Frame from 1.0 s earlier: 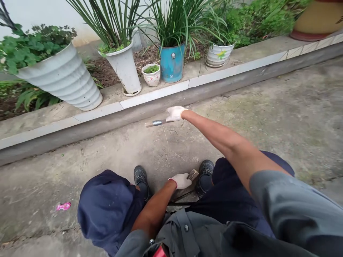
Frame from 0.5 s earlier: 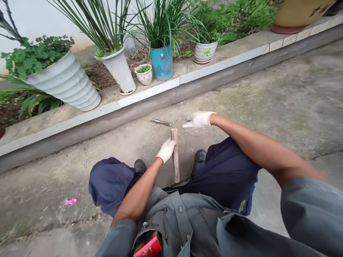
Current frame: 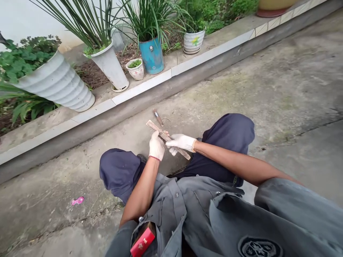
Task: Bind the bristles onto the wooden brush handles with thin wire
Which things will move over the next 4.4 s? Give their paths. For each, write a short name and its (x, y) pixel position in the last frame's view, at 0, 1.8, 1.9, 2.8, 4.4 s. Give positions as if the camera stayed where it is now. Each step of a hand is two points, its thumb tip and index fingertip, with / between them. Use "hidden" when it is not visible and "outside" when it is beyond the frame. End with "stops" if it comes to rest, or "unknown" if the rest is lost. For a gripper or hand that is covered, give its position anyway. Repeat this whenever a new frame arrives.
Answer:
short stick spool wound with wire: (158, 118) (158, 118) (158, 118) (158, 118) (185, 121)
long flat wooden handle: (168, 139) hidden (173, 96) (168, 104) (173, 104)
left hand: (158, 131)/(161, 132) (163, 113)/(161, 120) (163, 111)/(161, 118) (161, 117)/(158, 124) (162, 118)/(160, 124)

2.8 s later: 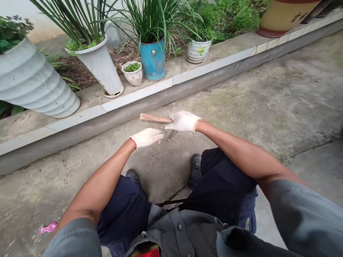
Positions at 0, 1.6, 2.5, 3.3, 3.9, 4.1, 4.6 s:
short stick spool wound with wire: (172, 135) (191, 145) (189, 154) (181, 160) (178, 165) (178, 165) (179, 168)
long flat wooden handle: (171, 121) (176, 121) (181, 119) (177, 120) (184, 137) (179, 120) hidden
thin wire strand: (160, 126) (161, 127) (164, 126) (162, 127) (164, 142) (163, 129) (164, 143)
left hand: (163, 137)/(158, 145) (165, 139)/(161, 145) (168, 139)/(162, 147) (168, 142)/(163, 149) (160, 139)/(153, 145) (166, 142)/(162, 149) (159, 140)/(154, 144)
right hand: (166, 127)/(172, 125) (171, 126)/(174, 123) (172, 124)/(176, 121) (171, 127)/(174, 123) (183, 145)/(184, 141) (174, 125)/(176, 123) unknown

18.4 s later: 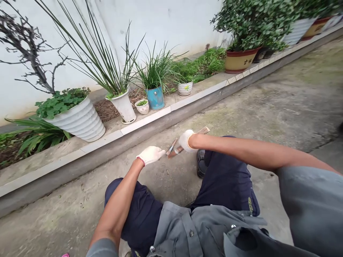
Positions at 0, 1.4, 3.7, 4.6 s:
short stick spool wound with wire: (172, 146) (155, 131) stops
long flat wooden handle: (188, 143) (174, 126) hidden (182, 143)
thin wire strand: hidden (175, 138) (175, 153) (176, 153)
left hand: (166, 151)/(160, 160) (176, 156)/(167, 166) (180, 164)/(173, 171) (180, 163)/(173, 171)
right hand: (186, 152)/(185, 149) (173, 132)/(176, 134) unknown

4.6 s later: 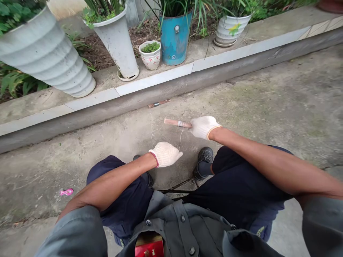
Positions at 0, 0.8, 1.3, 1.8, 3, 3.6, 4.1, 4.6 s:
long flat wooden handle: (192, 126) (190, 120) (189, 115) (197, 105) (195, 124) (192, 119) (203, 111) (200, 162)
thin wire strand: (181, 138) (181, 143) (181, 130) (185, 122) (180, 133) (184, 134) (197, 138) (181, 163)
left hand: (182, 154)/(171, 157) (180, 152)/(171, 155) (180, 142)/(177, 149) (178, 139)/(181, 134) (179, 145)/(174, 151) (180, 152)/(177, 155) (191, 166)/(191, 153) (174, 155)/(168, 156)

